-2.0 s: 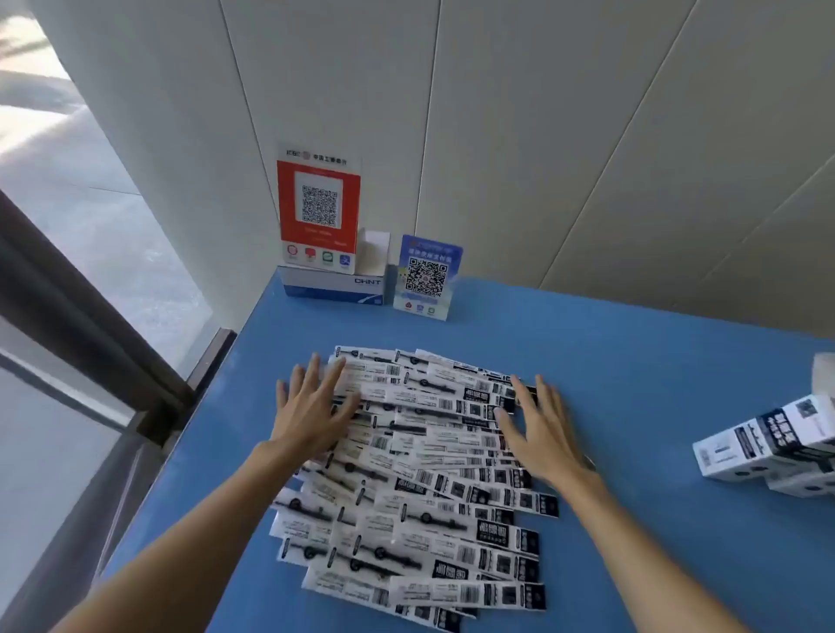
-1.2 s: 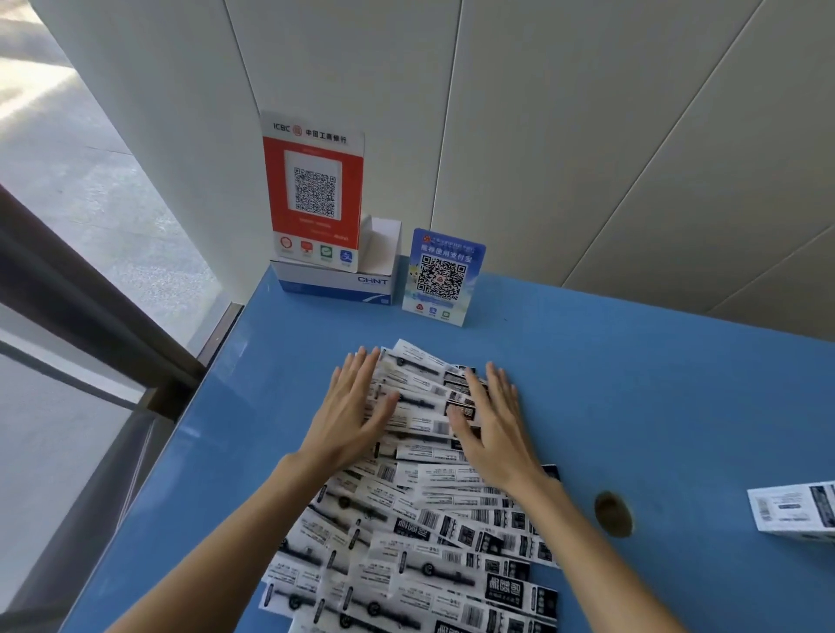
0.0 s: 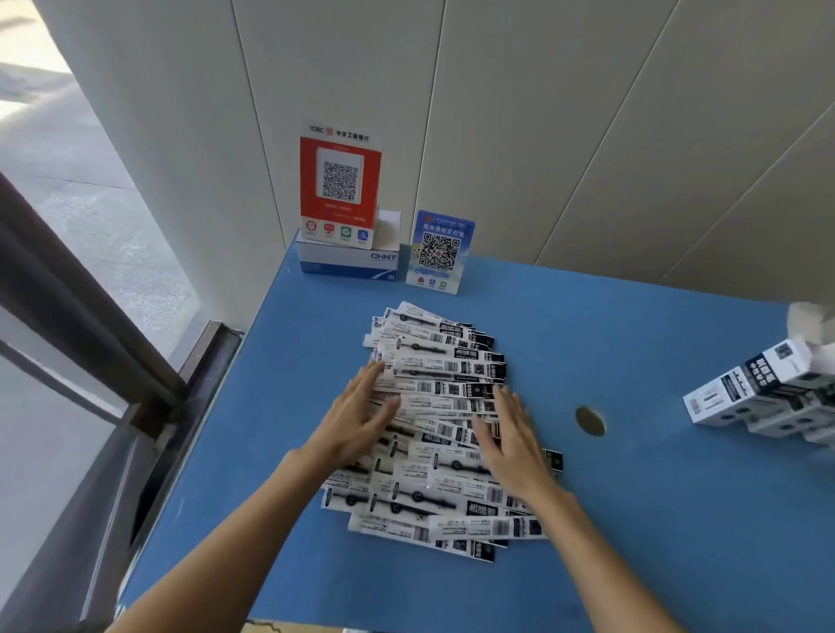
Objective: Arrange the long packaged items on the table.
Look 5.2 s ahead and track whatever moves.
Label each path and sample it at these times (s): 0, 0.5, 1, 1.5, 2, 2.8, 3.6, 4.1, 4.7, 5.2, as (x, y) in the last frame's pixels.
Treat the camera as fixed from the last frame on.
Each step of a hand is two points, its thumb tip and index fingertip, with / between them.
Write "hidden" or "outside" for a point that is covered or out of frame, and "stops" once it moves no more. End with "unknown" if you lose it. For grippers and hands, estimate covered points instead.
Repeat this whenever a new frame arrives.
pile of long packaged pen refills: (433, 431) (433, 425) (430, 435) (438, 430) (437, 430) (435, 425) (440, 421) (436, 414) (437, 421) (434, 424)
left hand: (399, 397)/(384, 357) (382, 450)/(365, 399) (392, 564)/(360, 450) (412, 539)/(378, 453) (398, 490)/(358, 417) (409, 412)/(374, 364) (426, 351)/(389, 318) (421, 325)/(395, 294) (420, 317)/(411, 300) (402, 321)/(393, 303)
right hand: (474, 415)/(496, 381) (484, 471)/(511, 423) (462, 569)/(513, 480) (463, 552)/(513, 477) (485, 476)/(522, 425) (477, 419)/(511, 381) (473, 367)/(496, 334) (464, 340)/(478, 312) (461, 325)/(454, 317) (483, 340)/(490, 319)

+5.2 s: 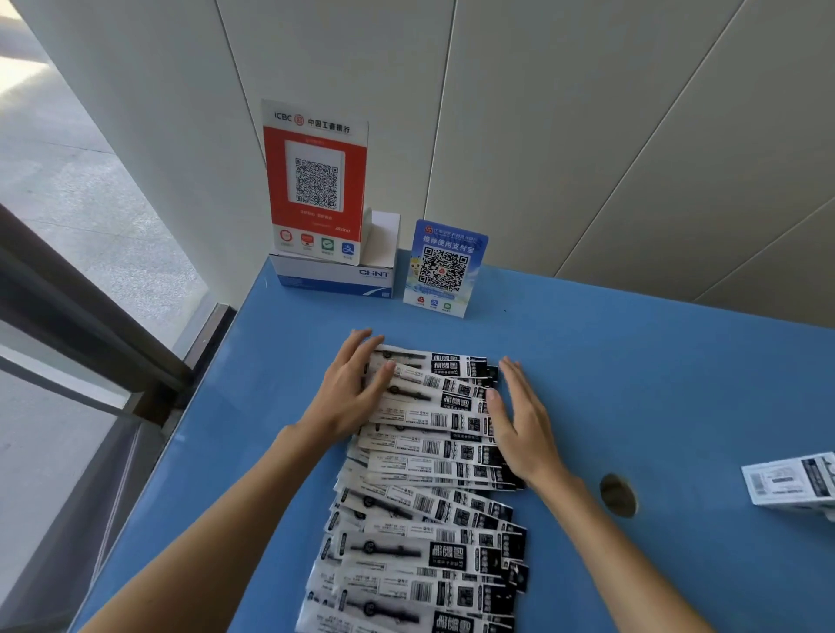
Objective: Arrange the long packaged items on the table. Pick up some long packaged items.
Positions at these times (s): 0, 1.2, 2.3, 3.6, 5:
left hand: (390, 362)/(382, 335) (347, 564)/(338, 483) outside/(334, 549) outside/(390, 618) outside
right hand: (489, 390)/(501, 358) (493, 596)/(531, 529) outside/(514, 581) outside (462, 621)/(492, 533)

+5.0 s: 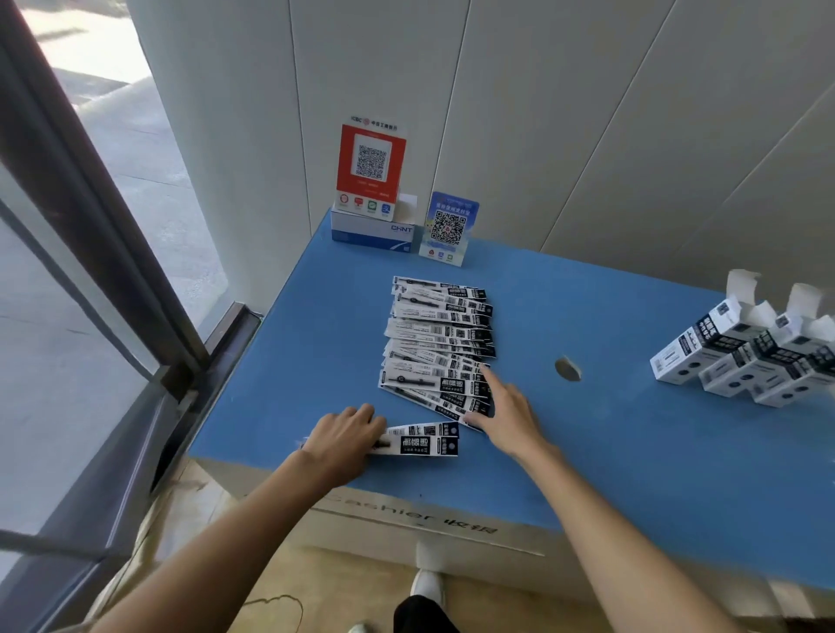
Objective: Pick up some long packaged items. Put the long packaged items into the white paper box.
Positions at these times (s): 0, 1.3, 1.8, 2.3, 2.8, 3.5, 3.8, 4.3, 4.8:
thick bunch of packaged pen refills: (391, 441) (389, 430) (393, 420) (393, 418) (387, 405) (560, 418) (668, 446) (682, 373) (716, 284)
small bunch of packaged pen refills: hidden (436, 396) (437, 393) (434, 392) (474, 392) (679, 467) (798, 498) outside outside
left hand: (365, 442)/(376, 421) (370, 436)/(372, 418) (371, 422)/(375, 405) (371, 419)/(375, 404) (370, 420)/(365, 411) (554, 447)/(546, 437) (670, 474)/(665, 473) (697, 399)/(678, 400) (749, 295)/(715, 302)
right hand: (465, 413)/(483, 365) (469, 421)/(484, 410) (477, 421)/(480, 421) (475, 420)/(476, 421) (502, 391)/(503, 393) (719, 447)/(714, 462) (833, 486)/outside outside outside

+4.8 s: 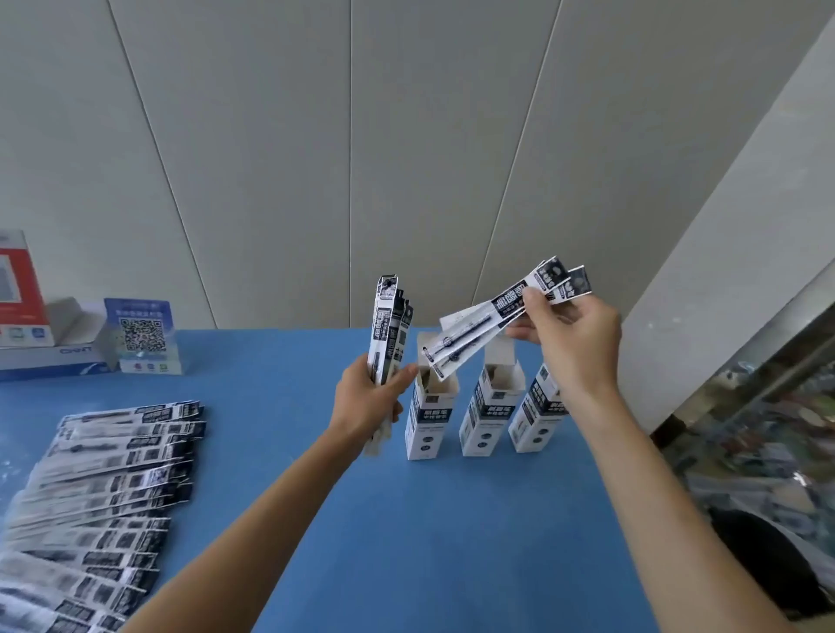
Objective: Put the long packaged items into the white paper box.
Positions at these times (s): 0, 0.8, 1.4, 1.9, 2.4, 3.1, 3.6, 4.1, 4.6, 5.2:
thick bunch of packaged pen refills: (385, 359) (387, 360) (386, 358) (389, 359) (386, 358) (386, 395) (388, 393) (362, 378) (389, 365) (380, 362)
small bunch of packaged pen refills: (502, 315) (476, 331) (444, 349) (429, 376) hidden hidden hidden hidden hidden hidden
few packaged pen refills: hidden hidden hidden hidden hidden (412, 417) (430, 416) (507, 324) (442, 353) (430, 374)
left hand: (416, 365)/(395, 377) (404, 377)/(393, 380) (404, 375)/(395, 376) (408, 373)/(400, 374) (421, 377)/(406, 374) (401, 400)/(412, 412) (399, 399)/(406, 409) (379, 373)/(371, 394) (419, 370)/(398, 377) (412, 367)/(388, 375)
right hand: (528, 291)/(525, 304) (499, 301)/(498, 321) (455, 322)/(475, 338) (439, 359)/(442, 344) (399, 342)/(406, 339) (405, 404)/(405, 402) (428, 402)/(427, 395) (505, 317)/(505, 315) (429, 354)/(438, 352) (421, 367)/(432, 341)

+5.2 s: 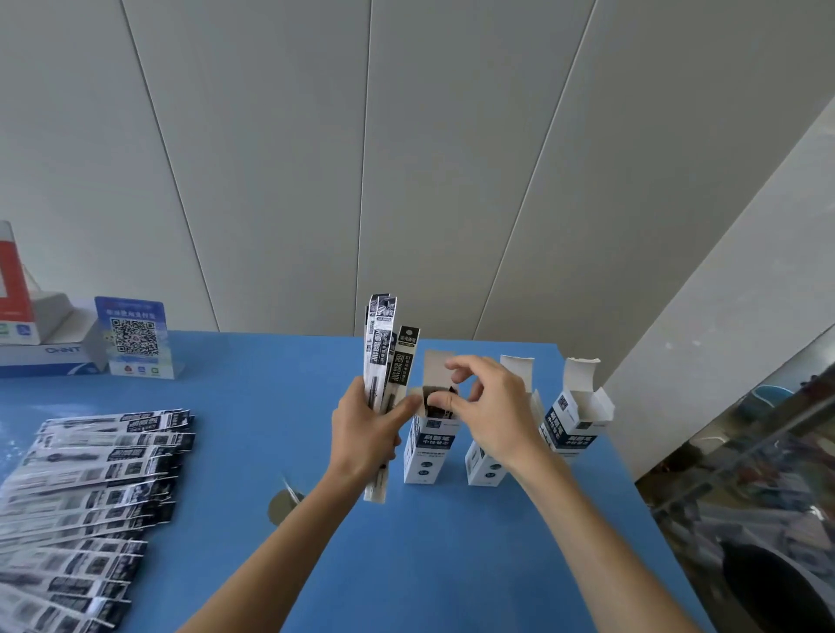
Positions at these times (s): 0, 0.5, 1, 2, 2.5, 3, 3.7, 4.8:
thick bunch of packaged pen refills: (384, 385) (386, 388) (379, 414) (394, 388) stops
few packaged pen refills: hidden (421, 406) (431, 438) (502, 357) (470, 363) (448, 385) (433, 395) hidden
left hand: (418, 392)/(392, 400) (414, 395)/(412, 411) (406, 435)/(398, 452) (423, 400)/(407, 402) (413, 397)/(402, 403) (414, 395)/(404, 400) (416, 396)/(404, 402) (422, 395)/(416, 410)
right hand: (429, 394)/(443, 364) (415, 376)/(412, 383) (426, 426)/(423, 425) (488, 347)/(490, 342) (460, 356)/(456, 352) (432, 398)/(436, 383) (437, 395)/(427, 366) (423, 386)/(427, 398)

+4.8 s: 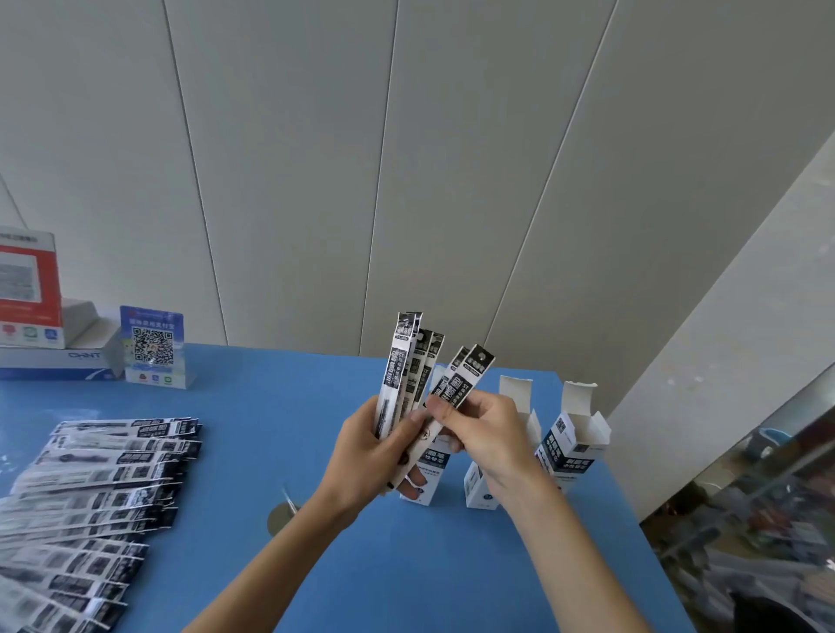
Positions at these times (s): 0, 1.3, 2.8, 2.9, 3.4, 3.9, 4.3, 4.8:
few packaged pen refills: (441, 409) (499, 365) (431, 413) (432, 413) (432, 412) (436, 411) hidden hidden
few packaged pen refills: hidden hidden hidden hidden hidden hidden (431, 393) (477, 405)
left hand: (424, 405)/(419, 420) (426, 401)/(402, 412) (417, 410)/(404, 412) (416, 410)/(403, 414) (416, 411)/(402, 415) (420, 411)/(400, 419) (426, 416)/(414, 419) (432, 424)/(422, 433)
right hand: (425, 398)/(429, 410) (488, 360)/(508, 392) (437, 418)/(433, 418) (433, 416)/(431, 414) (443, 407)/(438, 409) (434, 406)/(427, 391) (428, 380)/(427, 391) (475, 395)/(474, 400)

